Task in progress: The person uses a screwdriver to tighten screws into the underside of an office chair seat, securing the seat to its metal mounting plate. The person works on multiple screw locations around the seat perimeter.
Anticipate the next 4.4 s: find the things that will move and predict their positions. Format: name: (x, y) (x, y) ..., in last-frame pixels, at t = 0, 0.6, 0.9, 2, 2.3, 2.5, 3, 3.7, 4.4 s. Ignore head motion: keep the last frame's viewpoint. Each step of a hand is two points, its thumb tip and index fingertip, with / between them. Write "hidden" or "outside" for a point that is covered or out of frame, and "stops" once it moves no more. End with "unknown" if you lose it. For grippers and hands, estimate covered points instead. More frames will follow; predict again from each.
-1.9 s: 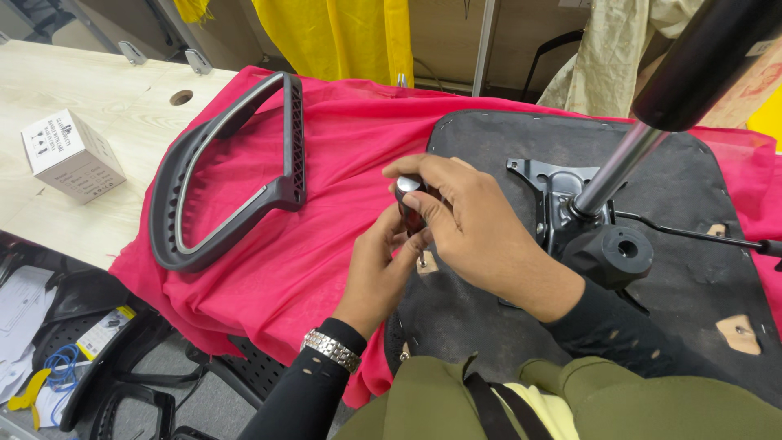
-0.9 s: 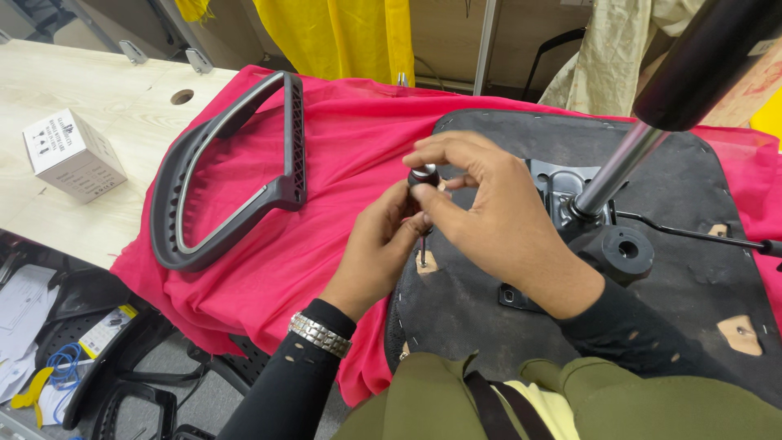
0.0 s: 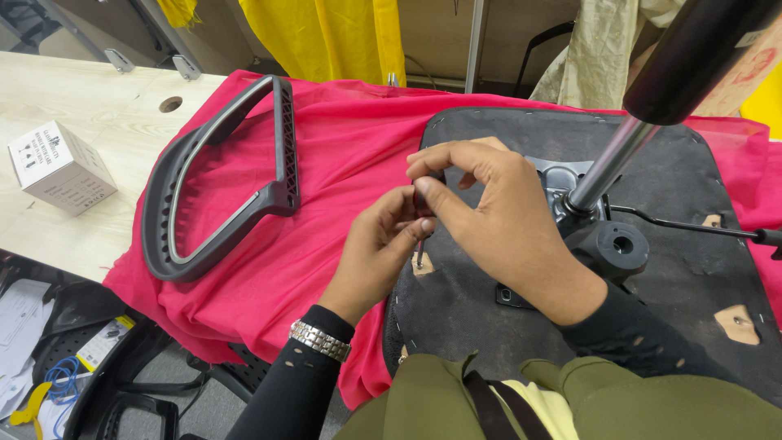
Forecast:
left hand: (432, 223)/(431, 199) (433, 227)/(423, 197) (430, 215)/(427, 188) (441, 222)/(438, 196) (438, 228)/(431, 198) (438, 226)/(430, 199) (429, 270)/(421, 253) (431, 268)/(422, 251) (431, 249)/(432, 234)
right hand: (425, 187)/(417, 169) (399, 207)/(412, 169) (427, 188)/(433, 167) (432, 189)/(423, 162) (427, 193)/(421, 167) (431, 189)/(426, 160) (414, 198)/(416, 170) (415, 196)/(410, 167) (423, 193)/(418, 165)

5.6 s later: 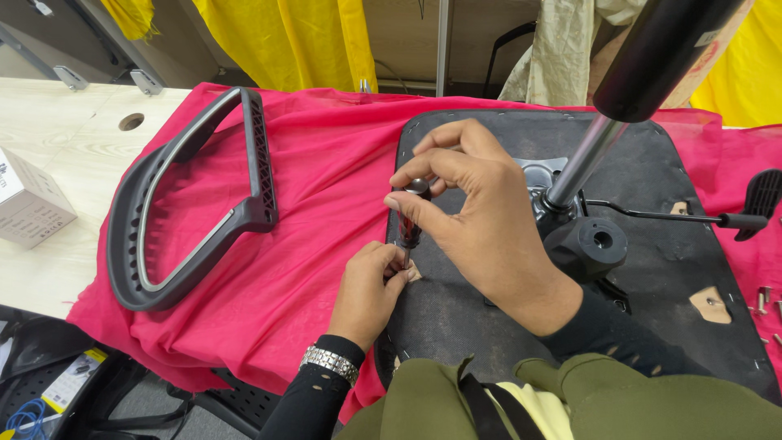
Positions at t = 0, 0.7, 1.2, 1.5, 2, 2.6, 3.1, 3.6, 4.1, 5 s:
red and black screwdriver: (411, 222) (407, 216) (403, 218) (402, 213) (400, 214) (399, 213) (395, 218) (402, 213) (396, 219) (407, 208)
right hand: (396, 200)/(398, 178) (406, 199)/(392, 171) (401, 205)/(393, 169) (401, 200)/(388, 168) (389, 211)/(386, 181) (392, 204)/(387, 172) (381, 211)/(384, 187) (382, 214)/(385, 183) (388, 207)/(383, 180) (403, 191)/(396, 160)

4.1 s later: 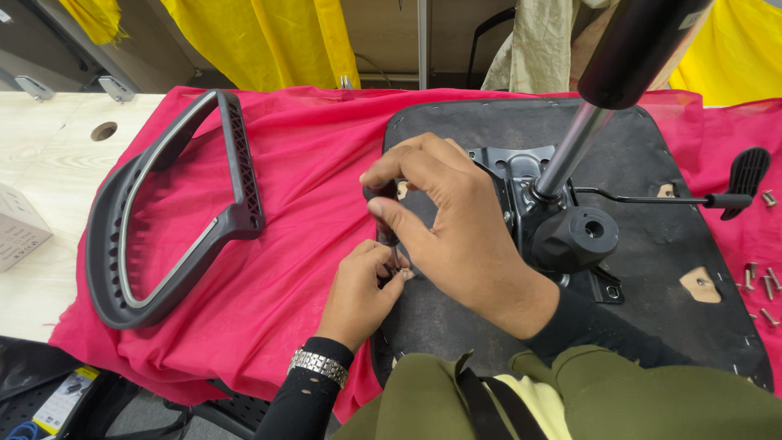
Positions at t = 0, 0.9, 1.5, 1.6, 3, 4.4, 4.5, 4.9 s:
red and black screwdriver: (386, 220) (396, 207) (390, 218) (393, 219) (401, 208) (461, 162) (465, 176) (443, 209)
right hand: (377, 208)/(370, 181) (392, 190)/(382, 158) (379, 205)/(375, 168) (380, 205)/(378, 168) (391, 189)/(385, 160) (477, 166)/(488, 145) (464, 196)/(478, 177) (443, 258)/(440, 233)

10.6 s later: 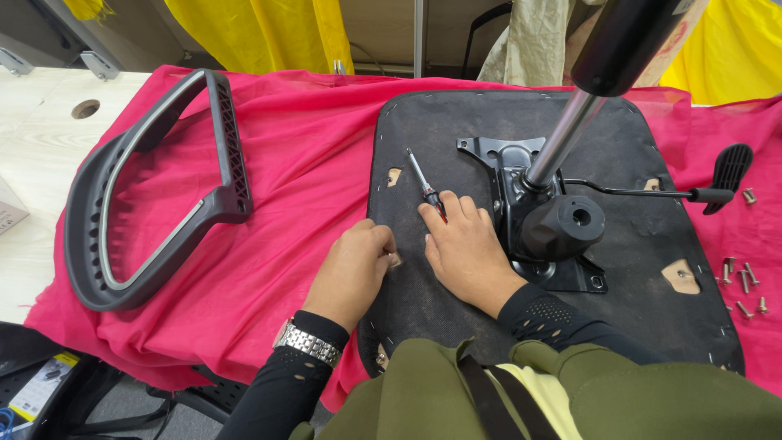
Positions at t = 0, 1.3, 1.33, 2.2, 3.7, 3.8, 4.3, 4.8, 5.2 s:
left hand: (394, 256)/(390, 251) (396, 255)/(382, 251) (397, 254)/(381, 250) (400, 258)/(375, 256) (401, 248)/(377, 252) (400, 262)/(383, 246) (399, 253)/(378, 252) (396, 253)/(378, 247) (400, 230)/(375, 235)

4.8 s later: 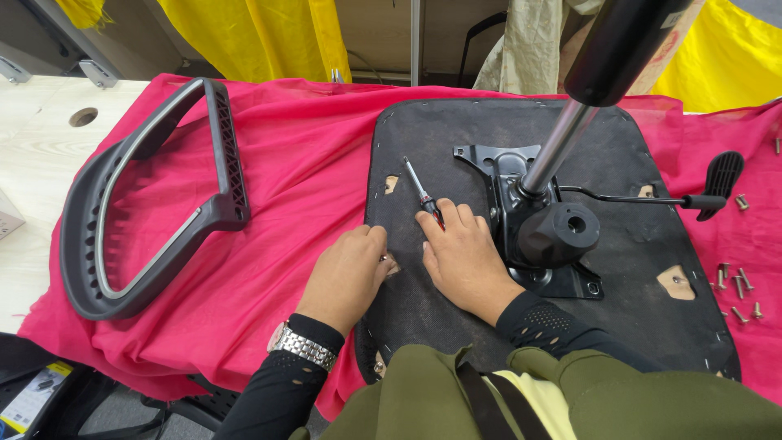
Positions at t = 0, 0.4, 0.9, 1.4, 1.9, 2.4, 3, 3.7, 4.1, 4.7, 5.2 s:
red and black screwdriver: (428, 204) (428, 204) (428, 204) (428, 204) (428, 204) (428, 204) (428, 204) (435, 226) (409, 262) (417, 274) (398, 332)
silver screw: (384, 258) (397, 252) (418, 244) (455, 236) hidden hidden hidden hidden hidden hidden hidden
left hand: (394, 259)/(376, 254) (397, 237)/(372, 242) (427, 249)/(420, 235) (468, 247)/(464, 223) (436, 233)/(438, 214) (432, 241)/(436, 227) (386, 295)/(381, 269) (397, 340)/(370, 290) (380, 327)/(373, 304) (393, 349)/(362, 319) (393, 359)/(363, 333)
right hand: (426, 249)/(421, 214) (425, 249)/(419, 211) (424, 247)/(428, 236) (463, 228)/(455, 218) (697, 216)/(712, 215) (723, 261)/(725, 275) (477, 223)/(476, 212) (438, 231)/(438, 209) (419, 234)/(433, 224) (423, 251)/(431, 214) (410, 293)/(416, 247)

